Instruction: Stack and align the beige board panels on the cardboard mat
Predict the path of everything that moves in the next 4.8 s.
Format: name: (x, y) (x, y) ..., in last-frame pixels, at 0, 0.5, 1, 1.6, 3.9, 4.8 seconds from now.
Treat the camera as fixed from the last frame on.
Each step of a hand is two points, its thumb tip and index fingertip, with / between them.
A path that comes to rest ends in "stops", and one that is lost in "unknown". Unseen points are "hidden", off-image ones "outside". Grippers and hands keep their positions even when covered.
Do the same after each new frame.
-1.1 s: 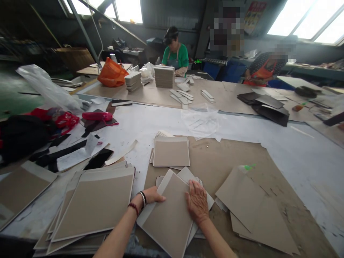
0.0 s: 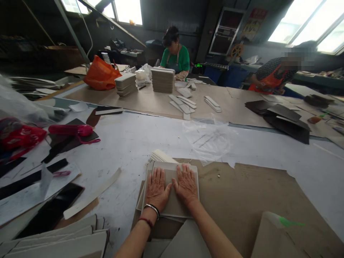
beige panel with grey border: (172, 190) (173, 190) (175, 186) (144, 205) (159, 175) (159, 175)
stack of grey-bordered beige panels: (170, 196) (170, 196) (171, 193) (125, 236) (158, 184) (158, 184)
stack of grey panels with maroon backing: (185, 242) (185, 242) (185, 242) (185, 242) (169, 253) outside
left hand: (169, 183)/(164, 170) (158, 181)/(150, 172) (148, 177)/(144, 176) (82, 222)/(92, 213) outside outside
right hand: (176, 178)/(178, 166) (189, 176)/(194, 167) (185, 176)/(186, 175) (152, 208)/(161, 190) outside outside

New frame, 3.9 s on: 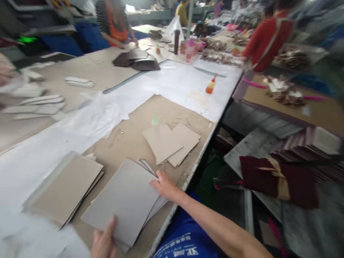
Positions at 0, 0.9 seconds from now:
stack of grey panels with maroon backing: (124, 202) (144, 212)
left hand: (106, 217)/(106, 210) outside/(78, 245)
right hand: (149, 183)/(151, 180) (161, 206)/(154, 189)

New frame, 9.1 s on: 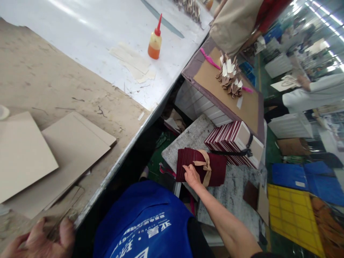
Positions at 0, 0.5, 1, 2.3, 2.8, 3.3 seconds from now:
stack of plain beige boards: (46, 158) (46, 158) (52, 157) (81, 157) (82, 161) (66, 169)
right hand: (187, 172)/(182, 166) (169, 161)/(165, 158) (53, 156)/(59, 157) (94, 129)/(101, 134) (83, 144)/(98, 138) (74, 158)/(84, 134)

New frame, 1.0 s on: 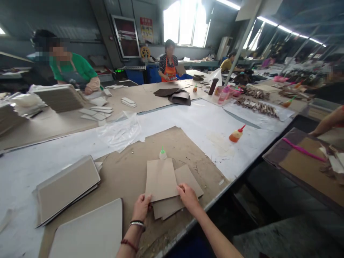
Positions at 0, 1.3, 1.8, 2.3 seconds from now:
stack of plain beige boards: (167, 185) (174, 193) (175, 197) (174, 198)
left hand: (152, 192)/(150, 195) (160, 193)/(158, 192) (161, 194)/(152, 194) (159, 207)/(142, 197)
right hand: (178, 187)/(177, 188) (192, 179)/(192, 184) (188, 186)/(193, 186) (192, 194)/(198, 182)

